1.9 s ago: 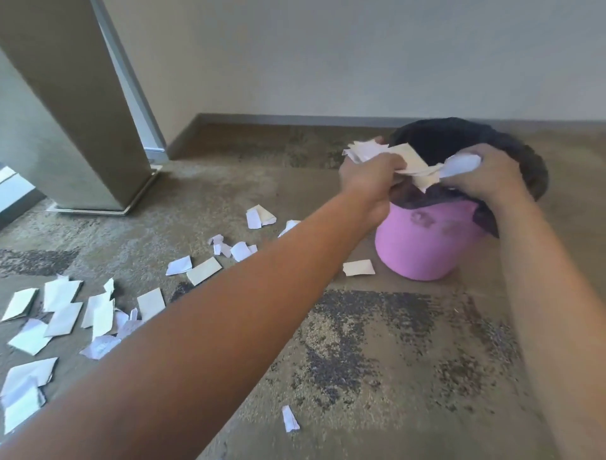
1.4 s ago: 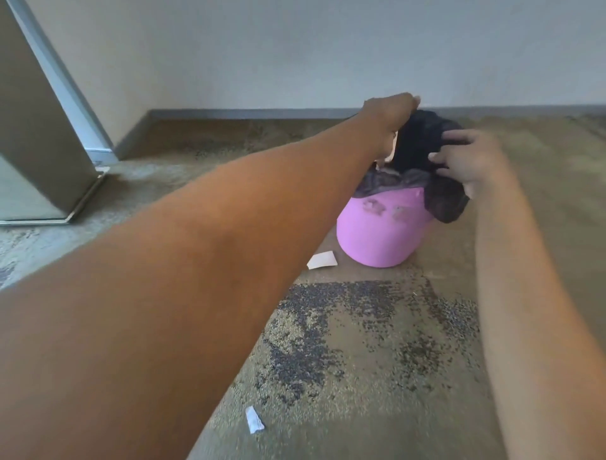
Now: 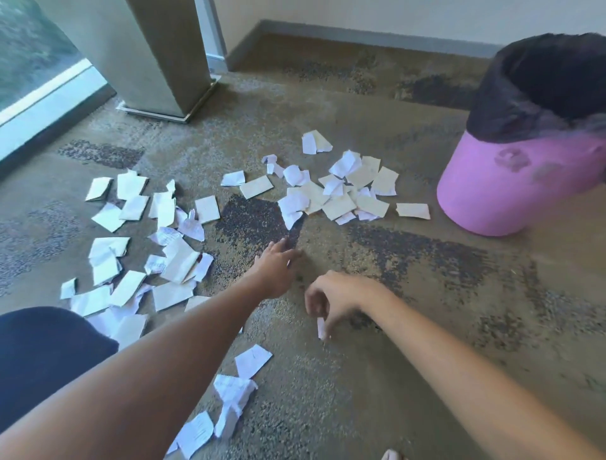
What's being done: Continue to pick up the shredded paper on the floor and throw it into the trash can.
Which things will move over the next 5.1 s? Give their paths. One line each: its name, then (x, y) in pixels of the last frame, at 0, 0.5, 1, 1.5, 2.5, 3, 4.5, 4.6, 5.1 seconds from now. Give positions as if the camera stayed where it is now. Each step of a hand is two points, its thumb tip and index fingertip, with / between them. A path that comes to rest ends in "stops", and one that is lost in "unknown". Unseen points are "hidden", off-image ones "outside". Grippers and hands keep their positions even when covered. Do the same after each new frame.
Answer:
bunch of crumpled white paper scraps: (322, 328) (319, 329) (247, 367) (228, 389) (237, 387) (187, 442) (211, 433) stops
bunch of cream paper pieces: hidden hidden (108, 400) (108, 400) (108, 400) (108, 400) (85, 410) (85, 411) (106, 414)
left hand: (287, 268)/(300, 253) (267, 274)/(277, 273) (245, 268)/(245, 274) (215, 336)/(211, 333) (209, 327)/(204, 317) (203, 318)/(199, 305) (98, 459)/(194, 351) (107, 447)/(195, 351) (133, 421)/(184, 368)
right hand: (324, 339)/(316, 316) (320, 339)/(322, 324) (238, 400)/(246, 386) (226, 426)/(224, 418) (261, 377)/(245, 371) (207, 424)/(166, 415) (211, 407)/(194, 423) stops

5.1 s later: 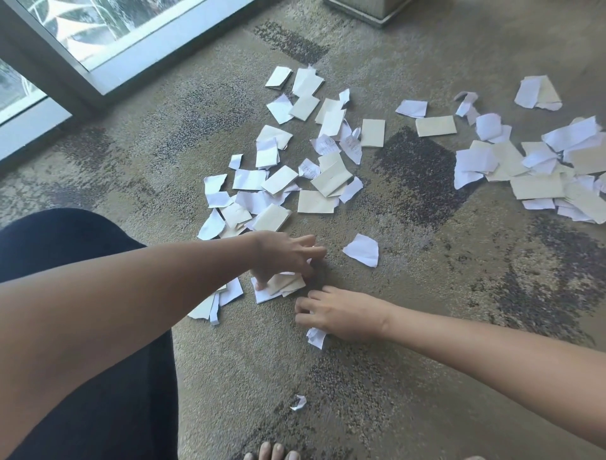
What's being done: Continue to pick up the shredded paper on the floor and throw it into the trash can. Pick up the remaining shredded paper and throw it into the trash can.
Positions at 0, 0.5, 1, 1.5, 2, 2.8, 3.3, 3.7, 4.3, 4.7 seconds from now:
bunch of crumpled white paper scraps: (316, 336) (312, 325) (302, 400) (316, 313) (357, 249) outside hidden hidden hidden hidden
bunch of cream paper pieces: (280, 280) (279, 278) (284, 244) (307, 215) (337, 191) (600, 96) hidden outside hidden hidden
left hand: (261, 290)/(307, 271) (275, 280)/(298, 270) (294, 255)/(295, 231) (326, 216)/(309, 189) (355, 194)/(331, 177) outside/(569, 87) unknown
right hand: (322, 316)/(305, 319) (325, 324)/(307, 323) (306, 383)/(291, 394) (342, 298)/(316, 299) (373, 260)/(365, 254) outside unknown

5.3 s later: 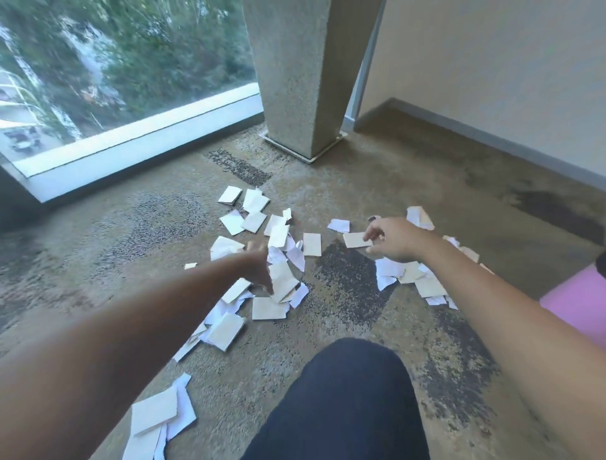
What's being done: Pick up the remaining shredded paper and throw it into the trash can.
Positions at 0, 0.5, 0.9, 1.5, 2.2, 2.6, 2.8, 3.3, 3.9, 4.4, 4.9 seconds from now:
bunch of mixed torn paper: (232, 294) (232, 294) (229, 290) (232, 290) (233, 278) (238, 280) (234, 285) (283, 267) (465, 203) outside outside
bunch of cream and white paper pieces: (282, 283) (282, 283) (268, 286) (269, 291) (269, 294) (264, 300) (268, 299) (342, 260) (534, 194) outside outside
left hand: (274, 297)/(263, 247) (243, 351)/(249, 273) (229, 332)/(244, 283) (229, 306)/(230, 287) (220, 306)/(248, 260) (233, 293)/(241, 272) (230, 289)/(238, 280) (279, 267)/(276, 263) (448, 209)/(448, 204) outside outside
right hand: (366, 252)/(364, 241) (282, 326)/(270, 267) (258, 320)/(253, 291) (282, 306)/(279, 291) (285, 307)/(261, 287) (271, 314)/(265, 298) (267, 310)/(266, 297) (331, 266)/(334, 251) (507, 199)/(512, 194) outside outside

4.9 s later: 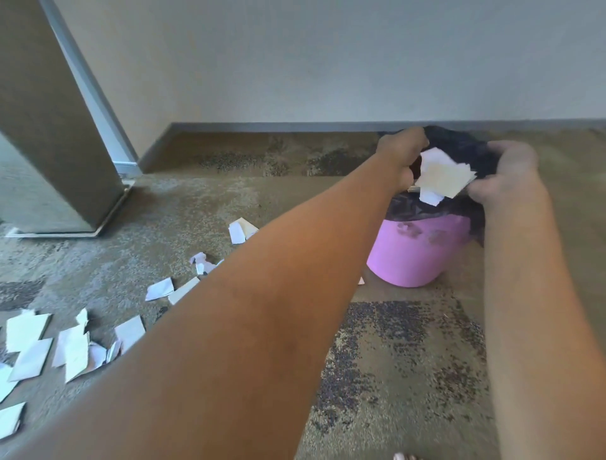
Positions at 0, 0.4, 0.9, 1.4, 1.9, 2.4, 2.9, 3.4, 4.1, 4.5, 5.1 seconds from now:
small bunch of cream paper pieces: (240, 296) (240, 296) (240, 296) (240, 296) (236, 299) (227, 325) (208, 326) (185, 328) (163, 329) (182, 308) (140, 235)
bunch of large cream paper pieces: (279, 287) (279, 287) (279, 287) (279, 287) (274, 284) (277, 301) (279, 315) (246, 293) (250, 334) (237, 346) (214, 212)
left hand: (422, 152)/(424, 147) (422, 145)/(425, 128) (290, 253)/(289, 245) (272, 329)/(261, 268) (261, 312)/(257, 285) (237, 336)/(243, 315) (207, 341)/(226, 321) (178, 342)/(183, 315) (157, 344)/(159, 314) (171, 321)/(173, 294) (148, 246)/(131, 221)
right hand: (476, 149)/(468, 145) (492, 141)/(491, 144) (335, 171)/(329, 163) (264, 309)/(272, 256) (272, 313)/(276, 272) (288, 309)/(287, 297) (276, 307)/(281, 291) (244, 293)/(247, 276) (247, 335)/(245, 313) (234, 343)/(229, 322) (206, 204)/(196, 203)

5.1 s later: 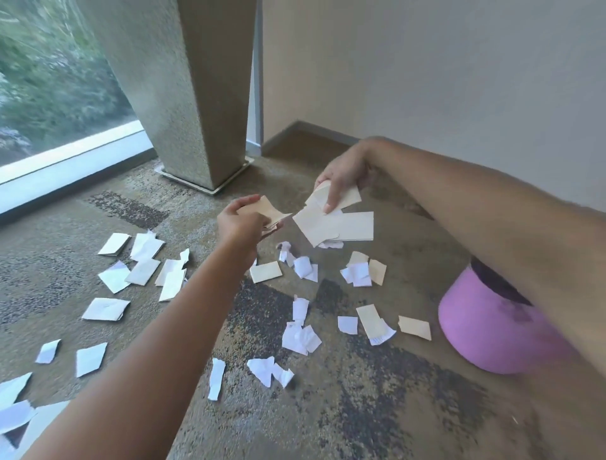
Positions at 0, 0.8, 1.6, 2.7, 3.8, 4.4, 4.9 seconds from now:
small bunch of cream paper pieces: (265, 212) (462, 165) hidden hidden hidden hidden hidden
bunch of large cream paper pieces: (331, 217) (519, 197) (571, 293) hidden hidden hidden hidden
bunch of white paper scraps: (304, 267) (304, 267) (304, 267) (301, 265) (303, 291) (306, 336) (312, 337)
bunch of white and beige paper scraps: (362, 271) (362, 271) (362, 271) (363, 265) (373, 314) (370, 331) (370, 330)
left hand: (270, 225)/(266, 200) (470, 174)/(471, 153) (484, 206)/(483, 196) (330, 277)/(314, 245) (316, 293)/(318, 287) (312, 356)/(315, 302) (306, 343)/(316, 320)
right hand: (329, 208)/(319, 204) (521, 189)/(501, 181) (504, 191)/(489, 184) (335, 277)/(355, 251) (362, 311)/(363, 299) (361, 327)/(391, 304) (364, 329)/(384, 312)

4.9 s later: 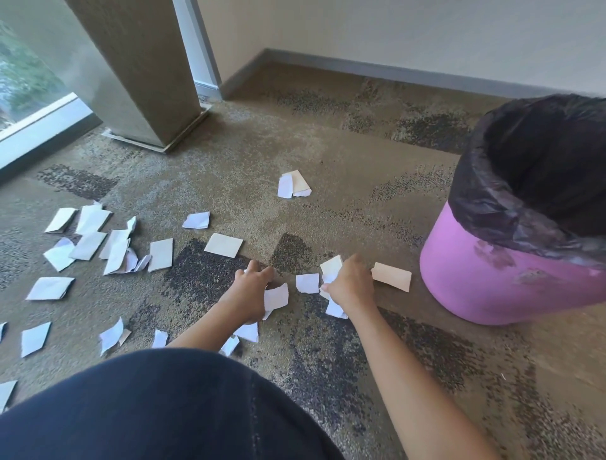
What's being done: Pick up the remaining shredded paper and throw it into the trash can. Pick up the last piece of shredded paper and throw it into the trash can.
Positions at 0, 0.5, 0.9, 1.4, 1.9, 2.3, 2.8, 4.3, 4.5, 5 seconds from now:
bunch of white paper scraps: (273, 299) (272, 301) (276, 306) (227, 288) (242, 329) (255, 332) (263, 333) outside outside hidden
bunch of white and beige paper scraps: (333, 286) (381, 275) (381, 282) (310, 296) (310, 299) (309, 298) (309, 297) outside outside hidden
left hand: (257, 307)/(270, 281) (262, 319)/(269, 292) (258, 312)/(270, 297) (213, 311)/(225, 284) (219, 337)/(242, 318) (257, 358)/(248, 315) (253, 347)/(259, 329) (562, 133)/(557, 108) (602, 137)/(575, 94) (376, 97)/(372, 90)
right hand: (326, 286)/(351, 265) (375, 272)/(388, 252) (379, 281)/(391, 265) (313, 301)/(310, 268) (315, 300)/(318, 284) (315, 302)/(318, 285) (314, 303)/(318, 283) outside outside (500, 82)/(509, 66)

